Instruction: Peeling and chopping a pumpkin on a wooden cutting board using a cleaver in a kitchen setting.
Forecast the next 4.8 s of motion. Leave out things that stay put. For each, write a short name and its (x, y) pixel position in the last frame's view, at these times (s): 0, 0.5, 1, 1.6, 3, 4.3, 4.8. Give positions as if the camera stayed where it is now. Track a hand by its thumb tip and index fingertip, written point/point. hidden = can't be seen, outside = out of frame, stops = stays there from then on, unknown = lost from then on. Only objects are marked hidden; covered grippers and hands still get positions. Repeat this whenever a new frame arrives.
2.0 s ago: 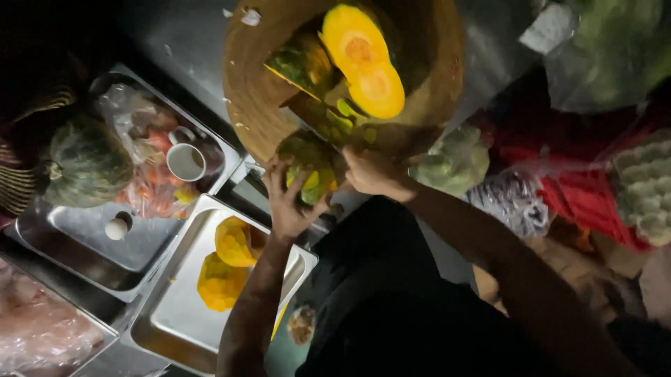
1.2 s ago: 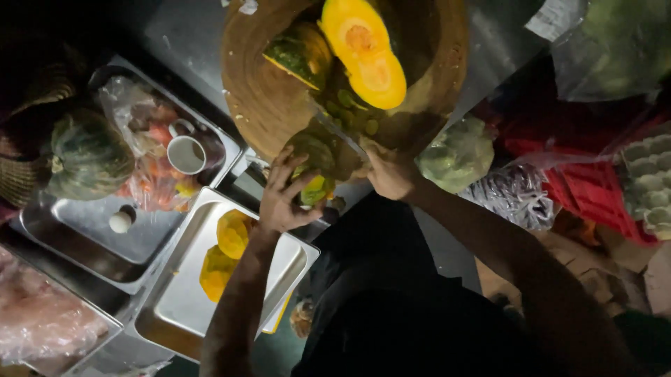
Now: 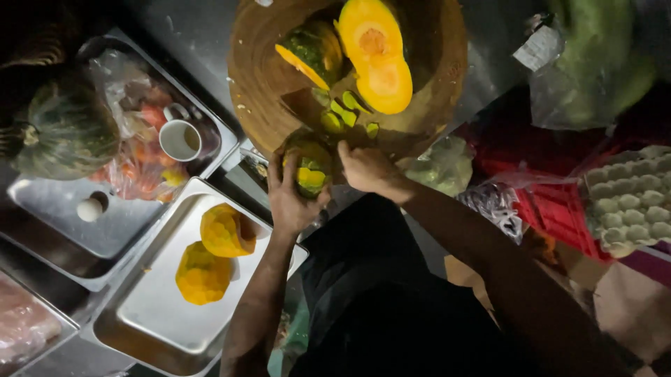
partly peeled green pumpkin chunk: (309, 168) (310, 169) (309, 172) (300, 167) (307, 159) (292, 149) (290, 158)
steel cleaver: (308, 116) (319, 128) (319, 158) (318, 133) (315, 117) (339, 137) (327, 157)
left hand: (331, 188)/(299, 154) (330, 186)/(297, 149) (323, 197)/(301, 151) (321, 205)/(290, 140) (325, 183)/(285, 139) (276, 142)/(260, 108) (323, 191)/(264, 137)
right hand: (349, 166)/(349, 153) (349, 180)/(349, 163) (361, 188)/(358, 174) (363, 173)/(356, 151) (349, 167)/(348, 144) (370, 176)/(368, 163) (369, 194)/(366, 180)

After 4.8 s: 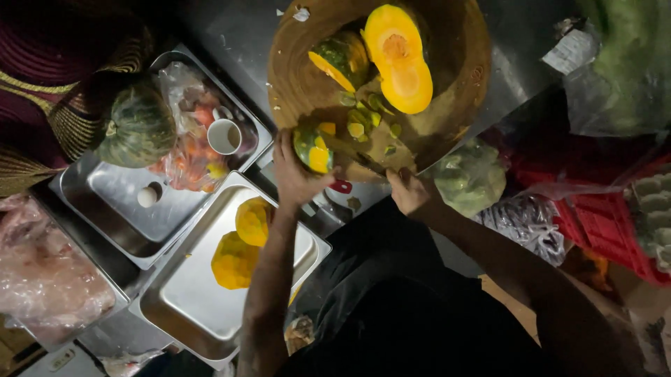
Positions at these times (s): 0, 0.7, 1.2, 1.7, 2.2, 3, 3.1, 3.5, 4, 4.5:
partly peeled green pumpkin chunk: (316, 148) (324, 160) (325, 160) (310, 148) (311, 147) (317, 139) (317, 139) (311, 136) (315, 135) (312, 141)
steel cleaver: (350, 151) (330, 127) (324, 140) (364, 138) (385, 156) (376, 169) (365, 166) (333, 157) (306, 148) (293, 94)
left hand: (344, 179)/(294, 128) (352, 182)/(296, 139) (355, 188)/(300, 142) (330, 161)/(268, 142) (338, 169)/(284, 131) (341, 152)/(289, 126) (335, 151)/(288, 127) (341, 160)/(289, 131) (349, 155)/(290, 132) (343, 153)/(285, 132)
right hand: (389, 187)/(387, 173) (373, 164)/(376, 151) (369, 166)/(380, 143) (383, 160)/(374, 143) (407, 182)/(401, 165) (415, 186)/(406, 174) (411, 188)/(402, 176) (372, 178)/(367, 163) (357, 174)/(351, 158) (343, 139)/(337, 125)

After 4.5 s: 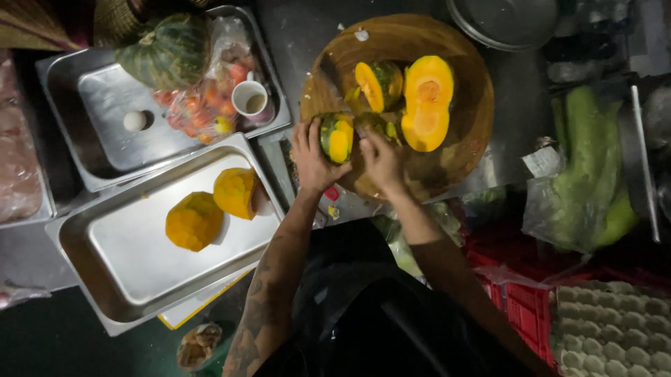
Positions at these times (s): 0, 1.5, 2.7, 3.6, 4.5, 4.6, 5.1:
partly peeled green pumpkin chunk: (335, 138) (332, 156) (327, 157) (330, 141) (344, 153) (344, 148) (336, 156)
steel cleaver: (340, 92) (338, 157) (359, 138) (364, 162) (354, 126) (356, 139) (350, 151)
left hand: (356, 161)/(318, 119) (347, 171)/(313, 141) (341, 168)/(308, 138) (335, 141)/(300, 120) (346, 149)/(335, 128) (344, 150)/(334, 129) (340, 156)/(331, 133)
right hand: (363, 148)/(363, 134) (379, 202)/(377, 187) (372, 183)/(373, 168) (386, 205)/(386, 196) (368, 166)/(367, 172) (367, 186)/(371, 181) (367, 189)/(364, 193)

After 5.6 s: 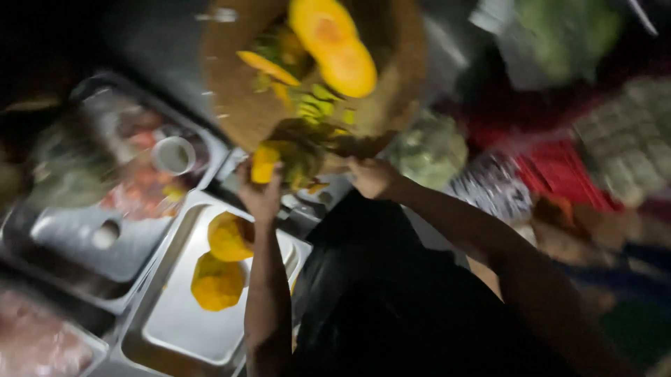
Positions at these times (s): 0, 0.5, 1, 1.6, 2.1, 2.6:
steel cleaver: (309, 147) (298, 144) (305, 152) (300, 150) (294, 144) (302, 146)
left hand: (277, 166)/(251, 160) (284, 163)/(261, 148) stops
right hand: (349, 186)/(343, 168) (347, 188)/(337, 167) (347, 192)/(343, 174) (341, 177)/(338, 164) (327, 180)/(323, 156) (344, 185)/(335, 158)

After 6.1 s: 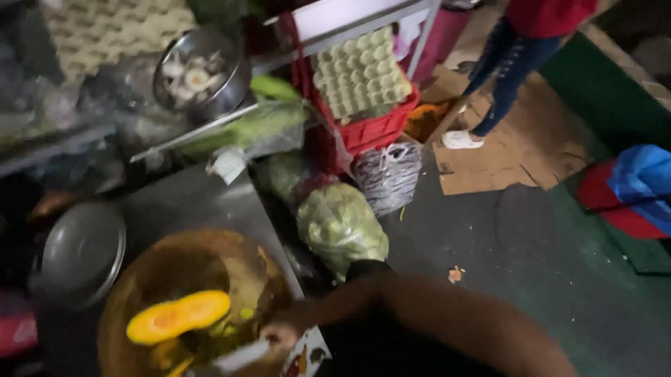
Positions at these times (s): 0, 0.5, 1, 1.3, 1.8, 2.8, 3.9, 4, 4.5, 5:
steel cleaver: (239, 357) (261, 340) (258, 335) (267, 356) (263, 331) (267, 350) (262, 364) (252, 376) outside (223, 373)
right hand: (269, 347)/(265, 343) (301, 315)/(295, 310) (297, 314)/(304, 309) (307, 324)/(304, 319) (300, 303)/(302, 297) (298, 319)/(284, 321) (296, 326)/(282, 329) (288, 334)/(274, 335) (263, 362)/(259, 361) (270, 338)/(253, 341)

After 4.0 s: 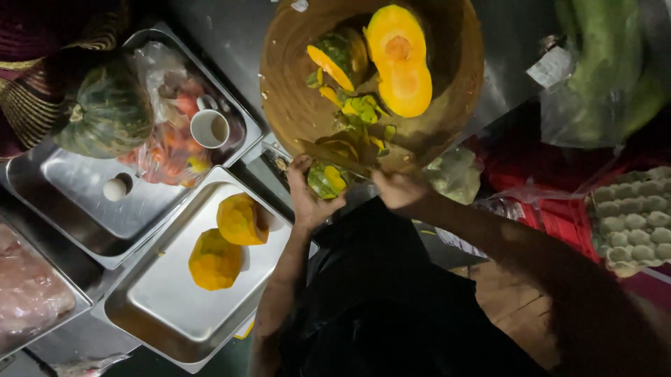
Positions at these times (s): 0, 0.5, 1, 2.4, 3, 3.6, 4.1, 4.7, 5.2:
steel cleaver: (331, 156) (331, 156) (331, 124) (330, 162) (333, 155) (353, 160) (332, 125) (322, 129) (331, 142)
left hand: (348, 194)/(310, 160) (348, 201)/(311, 163) (339, 207)/(315, 154) (346, 178)/(306, 151) (344, 178)/(306, 153) (345, 177)/(307, 152) (347, 175)/(311, 144) (350, 186)/(317, 144) (354, 184)/(312, 144)
right hand: (379, 191)/(375, 175) (360, 176)/(354, 167) (371, 171)/(366, 152) (373, 185)/(363, 178) (373, 173)/(370, 174) (392, 194)/(384, 178) (373, 166)/(368, 153) (365, 167)/(361, 152) (367, 178)/(362, 158)

